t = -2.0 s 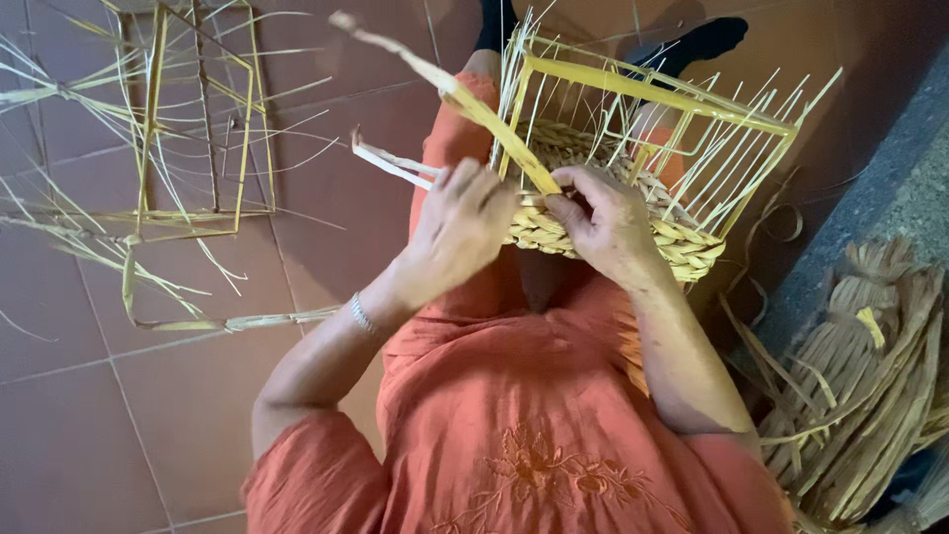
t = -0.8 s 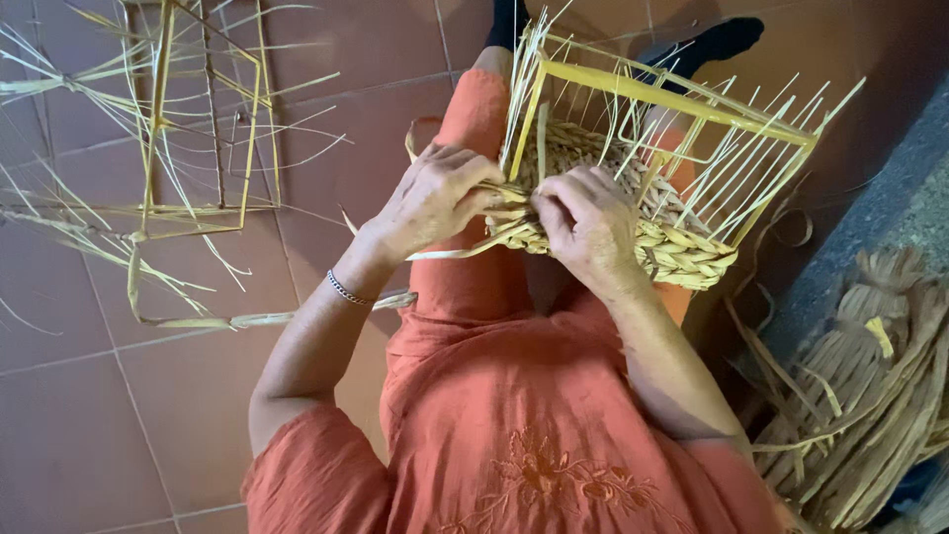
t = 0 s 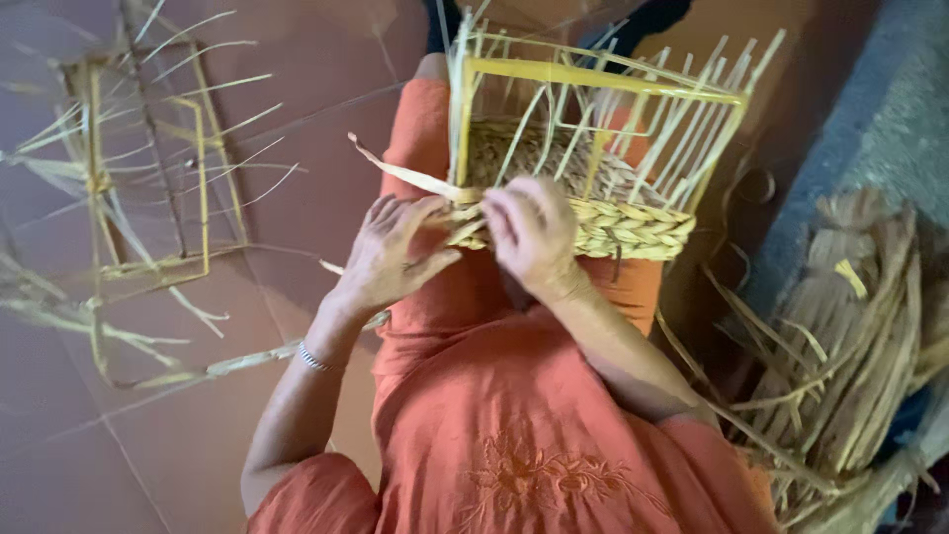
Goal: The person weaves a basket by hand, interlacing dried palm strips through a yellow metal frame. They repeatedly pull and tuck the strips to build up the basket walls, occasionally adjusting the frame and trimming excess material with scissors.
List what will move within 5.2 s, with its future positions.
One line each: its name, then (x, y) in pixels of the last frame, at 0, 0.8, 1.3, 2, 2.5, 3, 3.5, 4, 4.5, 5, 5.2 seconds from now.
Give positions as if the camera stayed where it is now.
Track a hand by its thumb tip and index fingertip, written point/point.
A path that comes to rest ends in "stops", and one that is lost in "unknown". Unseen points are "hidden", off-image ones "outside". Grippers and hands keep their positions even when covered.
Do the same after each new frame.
woven basket with yellow metal frame: (586, 156) (586, 158) (595, 151) (592, 146) (579, 161) (528, 161) (474, 146) (453, 130) (461, 127) (453, 114) (450, 114)
long dried palm weaving strip: (423, 178) (384, 121) (471, 88) (513, 79) (363, 155) (308, 192) (272, 168) (237, 157) (235, 144) (246, 151) (250, 154)
left hand: (453, 255)/(439, 202) (433, 179)/(439, 168) (465, 177)/(472, 161) (444, 156)/(448, 126) (356, 173)/(358, 164) (211, 179)/(230, 185) (260, 173)/(268, 152) (236, 154)/(260, 147) (267, 166)/(241, 137) (279, 164)/(255, 132) (278, 164)/(253, 136)
right hand: (482, 208)/(492, 199) (476, 196)/(482, 184) (496, 179)/(494, 158) (674, 174)/(678, 168) (695, 201)/(688, 193) (714, 246)/(703, 240) (567, 344)/(569, 334) (699, 375)/(772, 379) (767, 385)/(857, 406) (763, 378)/(823, 391) (847, 403)/(837, 400)

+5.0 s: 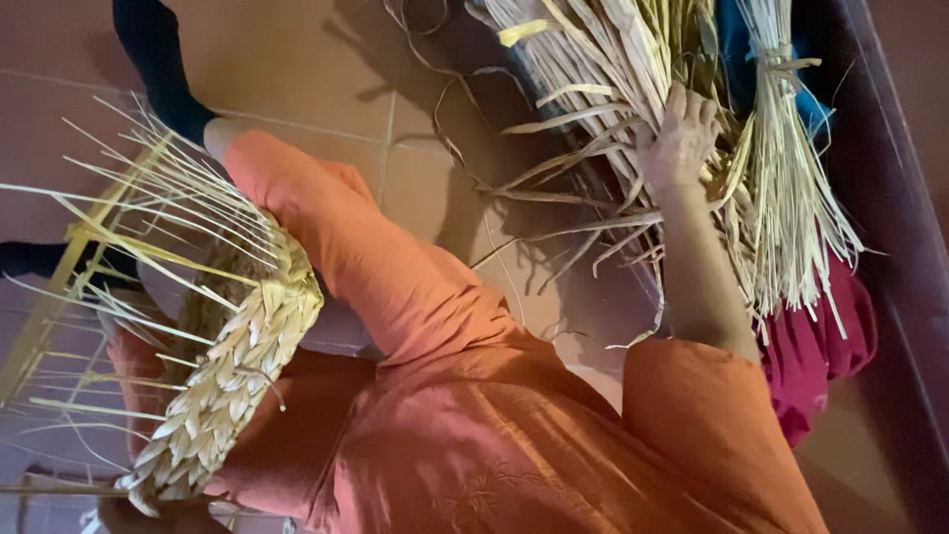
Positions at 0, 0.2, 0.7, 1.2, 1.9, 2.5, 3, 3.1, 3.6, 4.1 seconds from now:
woven basket with yellow metal frame: (171, 319) (171, 319) (205, 337) (183, 327) (195, 338) (195, 338) (227, 301) (234, 294) (245, 277) (261, 259)
black metal scissors: hidden hidden hidden outside (420, 164) (398, 328) (463, 240) (445, 221) (390, 261) (381, 273)
long dried palm weaving strip: (116, 513) (122, 508) (137, 497) (117, 508) (124, 495) stops
small brown palm offcut: hidden hidden hidden hidden hidden hidden hidden hidden (318, 260) (337, 252)
left hand: (162, 467)/(124, 471) (164, 465)/(129, 471) (162, 466)/(172, 447) (199, 449)/(160, 448) (191, 468)/(197, 463) (389, 340)/(375, 338) (349, 346)/(322, 338) (350, 327)/(323, 312) (298, 305)/(293, 301) (313, 293)/(308, 294)
right hand: (637, 116)/(681, 73) (709, 54)/(706, 55) (757, 37)/(741, 14) outside (488, 165)/(460, 168) (434, 337)/(413, 326) (468, 275)/(425, 221) (463, 251)/(422, 198) (414, 277)/(365, 264) (397, 286)/(349, 275)

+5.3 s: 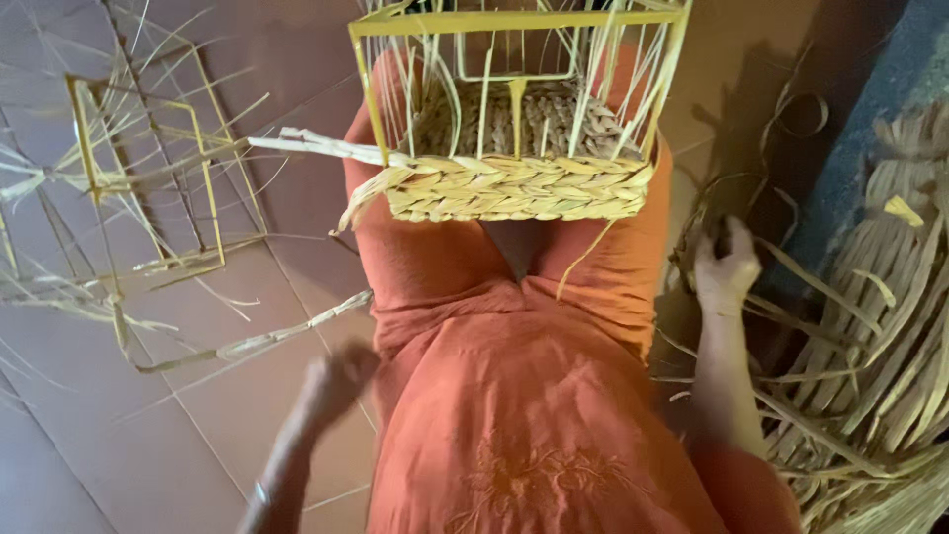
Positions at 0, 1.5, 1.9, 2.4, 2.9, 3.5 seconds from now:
woven basket with yellow metal frame: (519, 119) (610, 74) (652, 80) (660, 78) (666, 67) outside
long dried palm weaving strip: (314, 144) (295, 141) (334, 188) (371, 183) (362, 122) outside
left hand: (372, 357)/(370, 354) (427, 144)/(412, 105) (434, 171)/(437, 168) (456, 211)/(438, 214) (424, 129)/(410, 108) (433, 143)/(427, 119)
right hand: (709, 229)/(731, 208) (588, 162)/(580, 147) (479, 149)/(485, 133) (483, 146)/(489, 132) (485, 141)/(500, 130) outside

